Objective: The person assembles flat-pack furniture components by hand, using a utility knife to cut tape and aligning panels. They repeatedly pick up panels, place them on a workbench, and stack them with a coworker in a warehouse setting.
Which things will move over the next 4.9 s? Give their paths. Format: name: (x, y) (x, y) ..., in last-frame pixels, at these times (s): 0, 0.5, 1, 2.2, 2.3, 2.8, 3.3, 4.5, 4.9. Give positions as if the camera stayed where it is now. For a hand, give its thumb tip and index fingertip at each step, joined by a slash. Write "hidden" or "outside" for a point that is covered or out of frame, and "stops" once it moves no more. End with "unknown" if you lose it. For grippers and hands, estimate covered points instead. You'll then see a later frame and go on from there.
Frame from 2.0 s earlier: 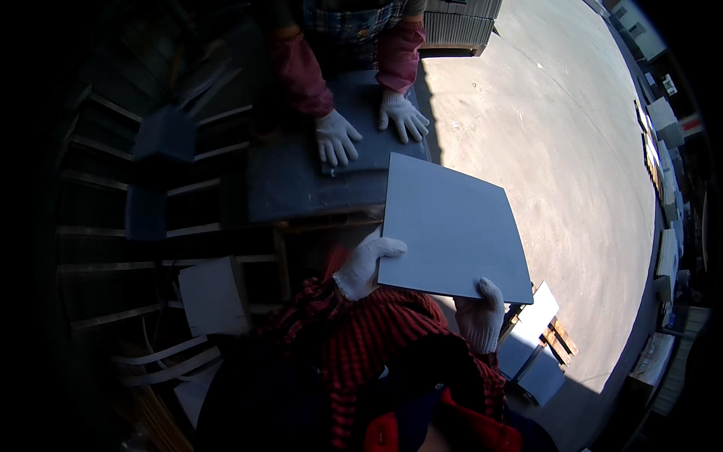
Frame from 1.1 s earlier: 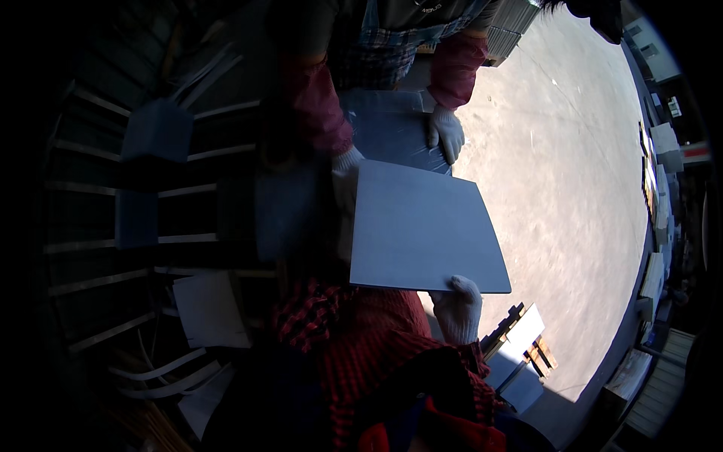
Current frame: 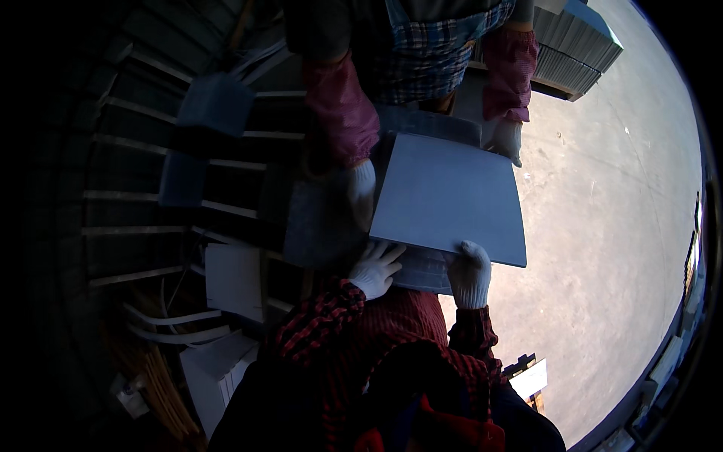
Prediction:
gray square panel: (451, 200) (434, 200) stops
left hand: (390, 278)/(398, 267) (384, 275)/(389, 266) (383, 236)/(362, 223) (379, 231)/(370, 223) (359, 249)/(356, 238) (277, 335)/(279, 331) (283, 335)/(288, 329) (258, 274)/(263, 269) (217, 251)/(222, 249)
right hand: (467, 248)/(468, 243) (437, 257)/(430, 258) (496, 245)/(499, 240) (481, 242)/(495, 225) (491, 230)/(503, 228) (360, 280)/(373, 261) (359, 276)/(373, 262) (363, 284)/(378, 270) (281, 251)/(295, 248)

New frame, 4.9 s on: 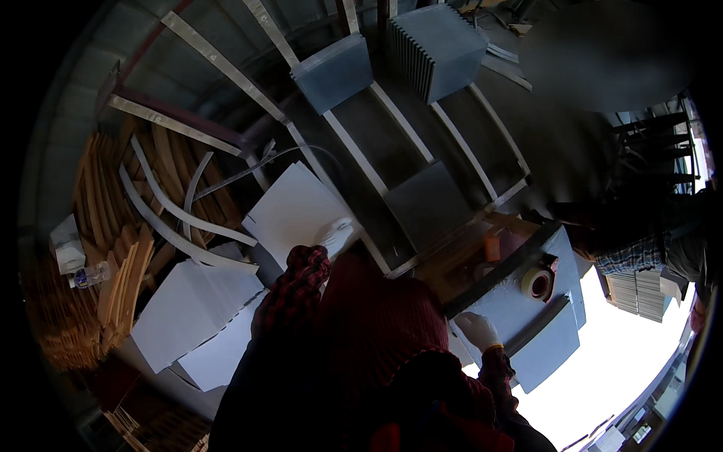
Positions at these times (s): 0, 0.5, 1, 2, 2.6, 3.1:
gray square panel: (334, 75) (334, 75) (334, 75) (355, 93) (329, 141) (388, 270)
left hand: (352, 226)/(351, 220) (303, 106)/(302, 91) (304, 85)/(309, 71) (309, 89)/(307, 72) (302, 88)/(304, 77) (352, 239)/(354, 236)
right hand: (457, 320)/(460, 319) (358, 131)/(363, 116) (331, 76)/(326, 61) (348, 88)/(343, 78) (347, 133)/(351, 136) (410, 285)/(417, 293)

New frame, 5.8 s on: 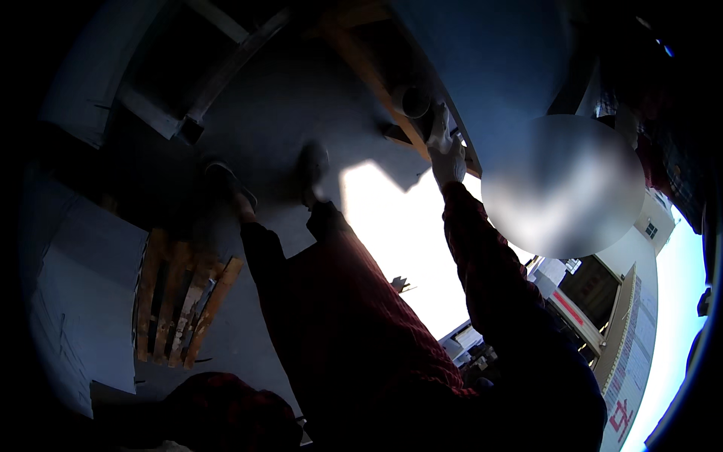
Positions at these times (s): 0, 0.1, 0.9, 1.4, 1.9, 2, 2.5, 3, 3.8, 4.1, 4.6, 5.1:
gray square panel: (491, 73) (491, 73) (527, 30) (531, 2) outside outside (533, 7) (517, 5) (523, 9) (510, 16) (498, 18) (512, 26)
spare white wiping glove: (441, 124) (447, 125) (562, 148) outside outside outside outside (521, 125) outside (565, 34) (560, 74) (501, 133)
right hand: (429, 148)/(451, 137) (431, 136)/(450, 128) (544, 184)/(562, 159) (358, 35)/outside unknown

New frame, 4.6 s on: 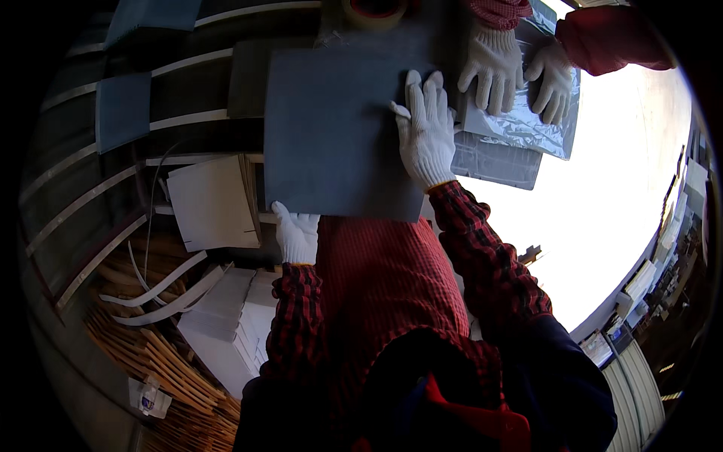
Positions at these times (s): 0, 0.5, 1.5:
spare white wiping glove: (420, 99) (393, 195) hidden
left hand: (273, 202)/(287, 188) (278, 196)/(300, 182) (273, 159)/(275, 160)
right hand: (401, 110)/(416, 75) (379, 205)/(380, 176) (430, 175)/(429, 172)

